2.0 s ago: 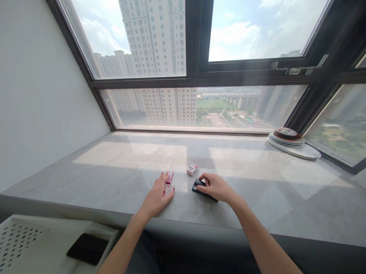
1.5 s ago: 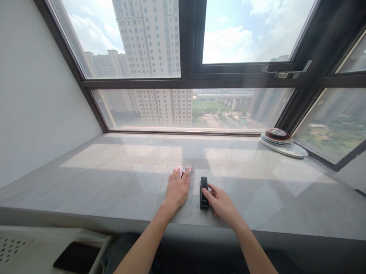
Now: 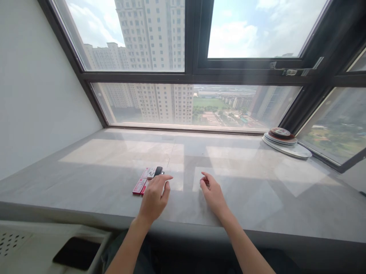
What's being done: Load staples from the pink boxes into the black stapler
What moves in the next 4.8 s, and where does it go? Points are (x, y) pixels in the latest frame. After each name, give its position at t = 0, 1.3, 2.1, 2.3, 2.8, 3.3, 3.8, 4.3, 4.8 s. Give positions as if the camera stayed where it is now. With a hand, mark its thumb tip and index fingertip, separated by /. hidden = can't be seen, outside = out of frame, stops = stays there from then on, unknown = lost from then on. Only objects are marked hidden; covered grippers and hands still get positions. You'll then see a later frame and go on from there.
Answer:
left hand: (162, 182)/(167, 174) (203, 196)/(203, 187) (200, 191)/(197, 195) (200, 195)/(195, 197) (200, 191)/(194, 196) (200, 190)/(199, 196) (198, 188)/(192, 193) (199, 191)/(195, 193) (199, 188)/(197, 193)
right hand: (200, 181)/(200, 173) (209, 190)/(211, 176) (209, 189)/(212, 176) unknown

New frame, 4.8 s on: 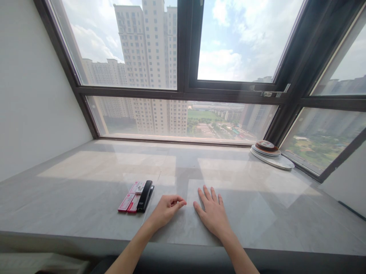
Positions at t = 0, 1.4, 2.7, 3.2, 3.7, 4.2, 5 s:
black stapler: (145, 196) (145, 196) (145, 196) (145, 196) (171, 195) (185, 193) (193, 196)
pink staple box: (134, 204) (134, 204) (134, 204) (134, 204) (134, 204) (134, 204) (164, 217)
left hand: (186, 202)/(184, 208) (185, 203)/(182, 207) (186, 221)/(185, 201) (182, 241)/(184, 220) (177, 237)/(181, 229) (185, 220)/(185, 203) (161, 223)/(164, 214)

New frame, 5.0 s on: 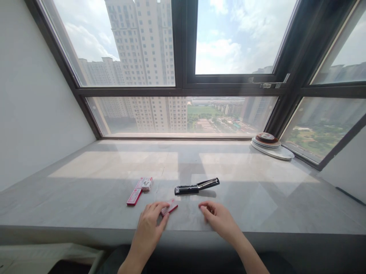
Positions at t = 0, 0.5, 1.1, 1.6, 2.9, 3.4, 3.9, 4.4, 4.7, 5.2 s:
black stapler: (196, 188) (196, 188) (196, 188) (196, 188) (193, 194) (197, 195) (188, 194) (192, 197) (203, 192) (199, 200)
pink staple box: (170, 207) (198, 207) (187, 208) (197, 206) (196, 209) (196, 209) (196, 209) (196, 209) (195, 204) (191, 207)
left hand: (167, 213)/(170, 205) (188, 213)/(188, 198) (187, 215)/(187, 198) (187, 212)/(186, 197) (183, 204)/(180, 198) (183, 204)/(180, 198) (183, 203)/(180, 199) (182, 210)/(192, 207) (185, 215)/(200, 203) (190, 215)/(192, 193)
right hand: (202, 206)/(201, 208) (207, 200)/(211, 205) (194, 206)/(193, 206) (209, 204)/(210, 201) (189, 196)/(189, 194) (211, 192)/(211, 194) (185, 195)/(189, 191) (197, 193)/(195, 188) (203, 192)/(205, 191) (199, 197)/(200, 195)

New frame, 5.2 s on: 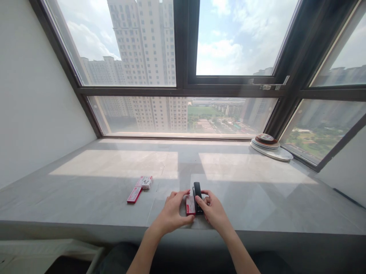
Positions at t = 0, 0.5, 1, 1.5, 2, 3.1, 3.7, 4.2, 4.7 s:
black stapler: (198, 198) (197, 197) (197, 197) (198, 198) (197, 197) (197, 197) (198, 197) (252, 189) (268, 188)
pink staple box: (190, 204) (263, 198) stops
pink staple box: (134, 194) (146, 203) (190, 202) (190, 203) (190, 203) (188, 209) hidden hidden hidden
pink staple box: (140, 182) (140, 182) (140, 182) (139, 184) (158, 205) (189, 200) (191, 201) (250, 194) (264, 191)
small white patterned box: (146, 182) (146, 182) (146, 182) (146, 182) (146, 182) (181, 187) (189, 186) (241, 181) (252, 180)
left hand: (189, 213)/(191, 191) (149, 207)/(145, 194) (194, 217)/(193, 196) (138, 186)/(139, 181) (163, 211)/(160, 196) (179, 182)/(179, 186) (190, 187)/(189, 187) (245, 182)/(236, 181) (256, 180)/(238, 176)
right hand: (198, 196)/(199, 194) (198, 197)/(200, 193) (198, 197)/(199, 195) (198, 197)/(199, 195) (198, 197)/(199, 196) (191, 214)/(194, 198) (193, 215)/(193, 197) (256, 205)/(252, 200) (270, 198)/(275, 181)

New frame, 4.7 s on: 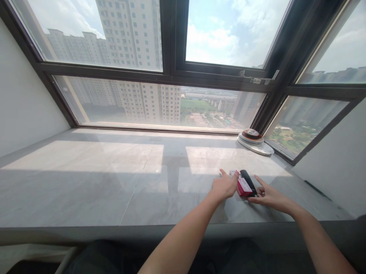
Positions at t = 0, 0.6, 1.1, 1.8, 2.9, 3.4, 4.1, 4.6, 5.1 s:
black stapler: (248, 183) (248, 183) (248, 183) (248, 183) (248, 183) (248, 183) (246, 180) (221, 182) (177, 184)
pink staple box: (242, 193) (242, 193) (242, 193) (242, 193) (242, 193) (242, 193) (225, 193) (215, 193) (187, 191)
pink staple box: hidden (242, 190) (242, 190) (242, 190) (242, 190) (242, 190) (225, 191) (214, 191) (185, 190)
pink staple box: (244, 186) (242, 186) (242, 186) (242, 186) (242, 186) (242, 186) (239, 189) (215, 185) (156, 184)
small white patterned box: (234, 174) (233, 175) (233, 175) (233, 175) (233, 175) (233, 175) (233, 175) (209, 175) (155, 175)
left hand: (238, 175)/(221, 170) (163, 196)/(163, 181) (164, 195)/(165, 181) (164, 194)/(165, 181) (163, 195)/(165, 181) (172, 231)/(177, 222) (177, 216)/(185, 209) (169, 201)/(171, 186) (163, 185)/(153, 172)
right hand: (249, 192)/(255, 176) (186, 193)/(187, 179) (192, 186)/(193, 192) (193, 185)/(194, 191) (194, 184)/(192, 190) (176, 198)/(172, 184) (237, 193)/(235, 182) (221, 182)/(221, 190) (177, 181)/(177, 183)

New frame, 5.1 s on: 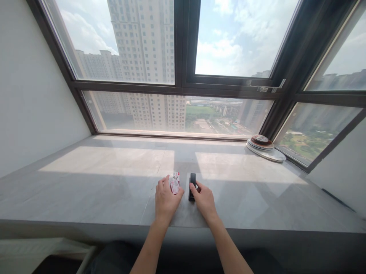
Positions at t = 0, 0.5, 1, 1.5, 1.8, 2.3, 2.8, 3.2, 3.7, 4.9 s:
black stapler: (192, 186) (202, 192) (201, 191) (202, 192) (202, 192) (201, 192) (191, 189) (196, 188) stops
pink staple box: (201, 194) (173, 191) (169, 192) (169, 192) (169, 192) (175, 190) (189, 202) (188, 201) (189, 203) (181, 204)
pink staple box: (202, 193) (174, 191) (145, 189) (137, 206) (148, 191) (146, 199) stops
pink staple box: (174, 186) (171, 187) (147, 185) (146, 192) (155, 181) stops
left hand: (179, 187)/(170, 175) (174, 189)/(169, 180) (151, 185)/(147, 183) (143, 204)/(138, 202) (152, 191)/(148, 189) (177, 190)/(176, 181) (192, 209)/(194, 196) (185, 208)/(186, 195) (183, 209)/(184, 201) (176, 211)/(177, 201)
right hand: (192, 184)/(192, 186) (202, 189)/(202, 189) (203, 189)/(201, 190) (203, 189)/(202, 190) (203, 189)/(202, 188) (203, 189)/(204, 186) (192, 190)/(190, 181) (209, 174)/(204, 176) (196, 197)/(198, 205) (188, 203)/(186, 204)

